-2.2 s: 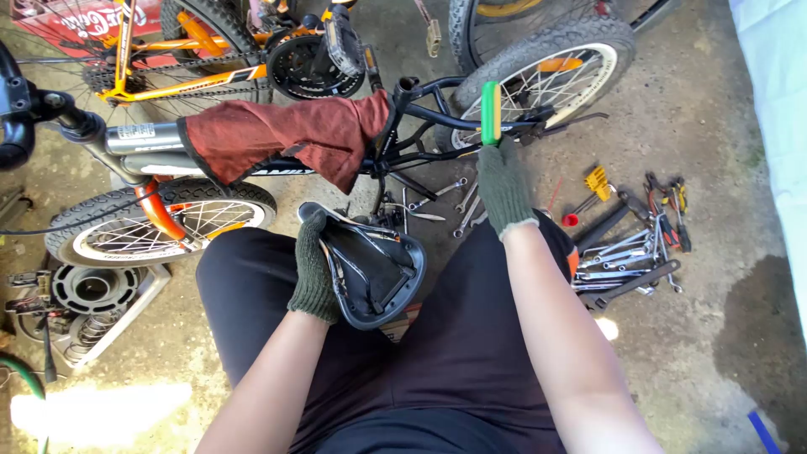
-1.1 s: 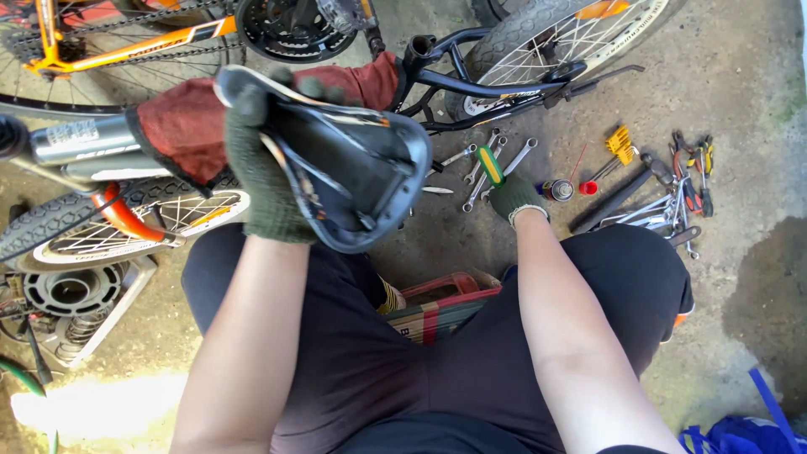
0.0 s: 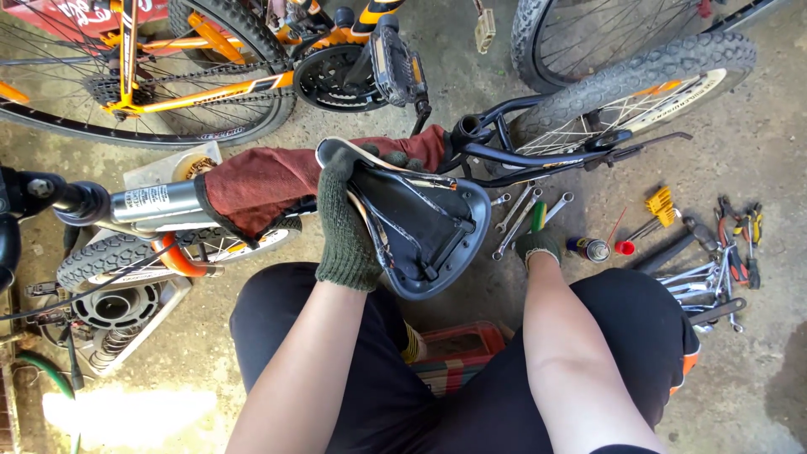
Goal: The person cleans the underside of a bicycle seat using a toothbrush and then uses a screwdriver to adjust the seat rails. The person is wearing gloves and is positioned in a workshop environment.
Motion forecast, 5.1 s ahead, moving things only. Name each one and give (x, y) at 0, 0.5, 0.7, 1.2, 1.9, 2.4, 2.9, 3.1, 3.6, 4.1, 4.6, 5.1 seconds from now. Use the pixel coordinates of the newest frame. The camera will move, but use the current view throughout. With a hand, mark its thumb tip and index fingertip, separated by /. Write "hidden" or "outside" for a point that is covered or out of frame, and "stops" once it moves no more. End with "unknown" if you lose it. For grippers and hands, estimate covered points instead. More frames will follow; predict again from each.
black bicycle seat: (414, 223) (440, 226) (445, 230) (548, 161) (537, 143) (543, 150) (548, 155) (550, 167) (541, 152) (542, 151) (549, 147) (549, 147)
green and yellow scrub brush: (538, 217) (526, 220) (521, 222) (504, 227) stops
white and teal toothbrush: (472, 266) (472, 266) (472, 266) (472, 266) (472, 266) (472, 266) (472, 266) (472, 266) (472, 266) (472, 266) (472, 266) (453, 246)
left hand: (343, 141)/(360, 127) (377, 157)/(396, 139) (390, 161)/(411, 143) (414, 173)/(428, 160) (452, 188)/(452, 177) (430, 208)/(437, 202) (445, 275)/(446, 262) (470, 287)/(469, 267) (498, 327)/(497, 302) (508, 288)/(505, 261) (499, 291)/(494, 258) (490, 261)/(468, 223)
right hand: (518, 238)/(545, 226) (496, 203)/(484, 193) (491, 239)/(488, 218) (584, 181)/(591, 168) (572, 151)/(583, 143) (591, 162)/(572, 136) (567, 186)/(556, 172) (568, 197)/(548, 176) (545, 183)/(552, 178) (554, 190)/(541, 186) (550, 218)/(542, 215) (461, 252)/(466, 245)

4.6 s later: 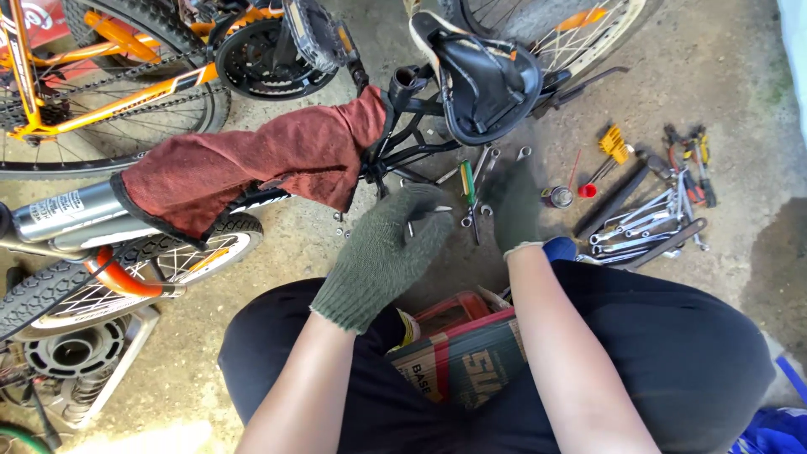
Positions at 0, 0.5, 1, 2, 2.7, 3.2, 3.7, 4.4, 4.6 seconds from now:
white and teal toothbrush: (441, 209) (420, 204) (409, 201) (431, 198) (421, 198) (422, 197) (422, 197) (432, 209) (440, 201)
left hand: (451, 226)/(442, 194) (439, 200)/(413, 167) (436, 210)/(427, 202) (435, 208)/(419, 193) (437, 200)/(425, 188) (436, 204)/(421, 187) (440, 205)/(430, 183) (443, 207)/(429, 191) (417, 211)/(411, 193)
right hand: (509, 161)/(501, 161) (435, 220)/(438, 212) (434, 214)/(435, 215) (443, 220)/(442, 218) (437, 221)/(440, 218) (441, 217)/(439, 214) (440, 218)/(431, 215) (434, 229)/(441, 225) (445, 220)/(452, 213)

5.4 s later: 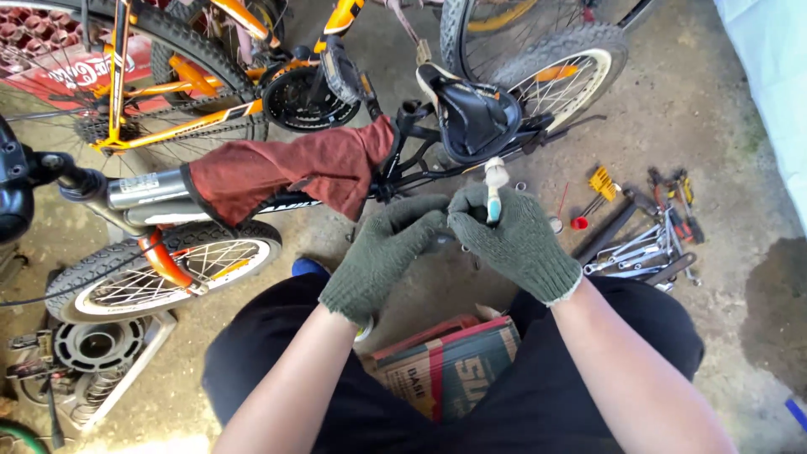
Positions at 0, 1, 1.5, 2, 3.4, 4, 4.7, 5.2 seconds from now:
white and teal toothbrush: (494, 195) (459, 188) (476, 179) (476, 184) (474, 185) (436, 147) (425, 151) (435, 148)
left hand: (448, 219)/(452, 202) (418, 178)/(411, 158) (427, 170)/(420, 152) (424, 169)/(418, 156) (426, 172)/(426, 165) (396, 150)/(398, 151) (395, 149)/(391, 147) (394, 147)/(391, 144)
right hand: (447, 226)/(449, 207) (433, 190)/(430, 164) (445, 175)/(440, 157) (438, 183)/(436, 160) (446, 182)/(441, 160) (449, 185)/(446, 161) (440, 189)/(432, 162) (439, 183)/(446, 158)

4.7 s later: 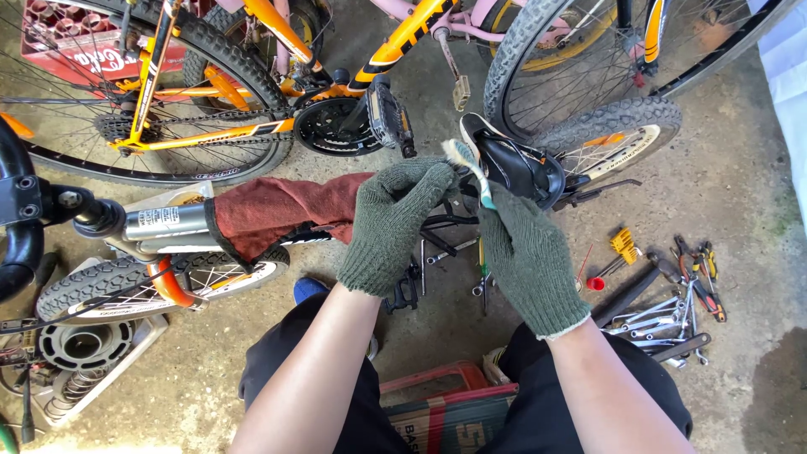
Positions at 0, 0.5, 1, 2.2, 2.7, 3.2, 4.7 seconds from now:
white and teal toothbrush: (478, 175) (487, 172) (480, 179) (480, 181) (528, 173) (517, 182) (528, 195)
small dark metal part: (451, 163) (456, 160) hidden hidden (466, 174) hidden hidden
left hand: (448, 170)/(442, 165) (448, 168)/(444, 163) (447, 167)/(445, 163) (453, 173)/(450, 173) (460, 177)/(459, 175) (478, 207)/(479, 198) (499, 207)/(491, 177)
right hand: (486, 220)/(483, 189) (483, 211)/(497, 184) (478, 218)/(489, 188) (481, 222)/(488, 200) (494, 208)/(512, 187) (489, 208)/(509, 193) (496, 223)/(509, 201)

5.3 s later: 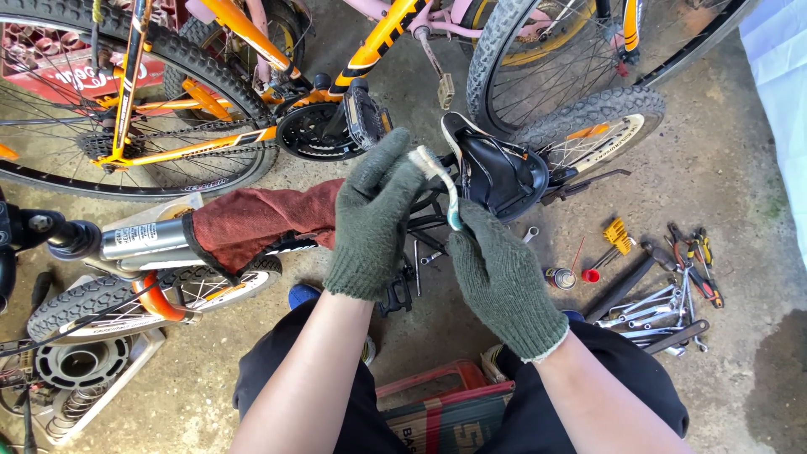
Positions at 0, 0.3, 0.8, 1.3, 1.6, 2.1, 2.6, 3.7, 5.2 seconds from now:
white and teal toothbrush: (449, 187) (446, 187) (444, 193) (439, 188) (437, 194) (450, 189) (468, 201) (497, 199) (485, 192)
left hand: (413, 170)/(394, 139) (425, 175)/(403, 141) (422, 175)/(398, 146) (416, 178)/(406, 157) (415, 175)/(405, 156) (423, 185)/(407, 153) (456, 207)/(446, 181) (479, 221)/(479, 201) (451, 203)/(448, 174)
right hand: (456, 244)/(460, 207) (444, 236)/(456, 201) (439, 245)/(448, 210) (428, 238)/(437, 205) (448, 243)/(449, 204) (456, 230)/(460, 199) (461, 236)/(468, 201) (483, 217)/(495, 207) (487, 238)/(495, 212)

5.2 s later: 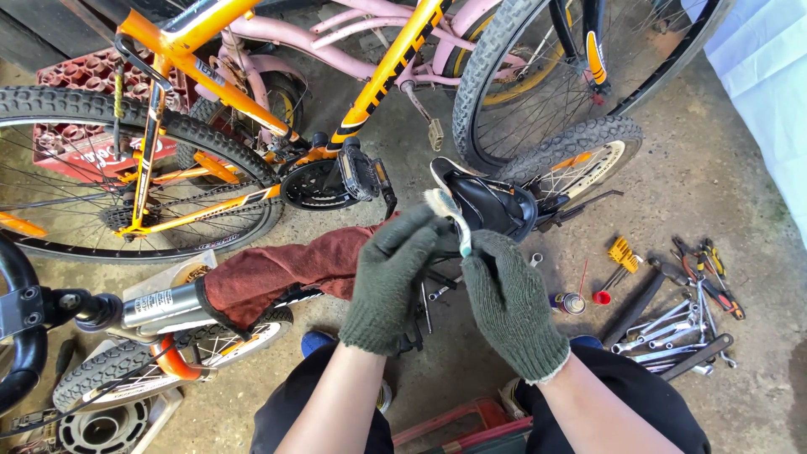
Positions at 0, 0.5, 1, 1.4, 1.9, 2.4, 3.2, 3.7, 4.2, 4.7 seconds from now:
white and teal toothbrush: (460, 222) (437, 229) (434, 227) (433, 229) (437, 224) (435, 225) (433, 223) (433, 221) (428, 225) (434, 220)
left hand: (431, 235)/(427, 208) (401, 227)/(399, 196) (400, 216)/(389, 193) (390, 211)/(378, 187) (412, 213)/(397, 187) (413, 214)/(399, 189) (402, 210)/(388, 187) (409, 218)/(397, 196) (393, 209)/(381, 185) (415, 215)/(404, 194)
right hand: (467, 265)/(472, 239) (452, 279)/(454, 252) (442, 270)/(445, 248) (445, 268)/(454, 237) (438, 268)/(451, 240) (447, 273)/(447, 250) (437, 266)/(440, 241) (436, 266)/(438, 245) (435, 271)/(437, 254) (434, 265)/(440, 244)

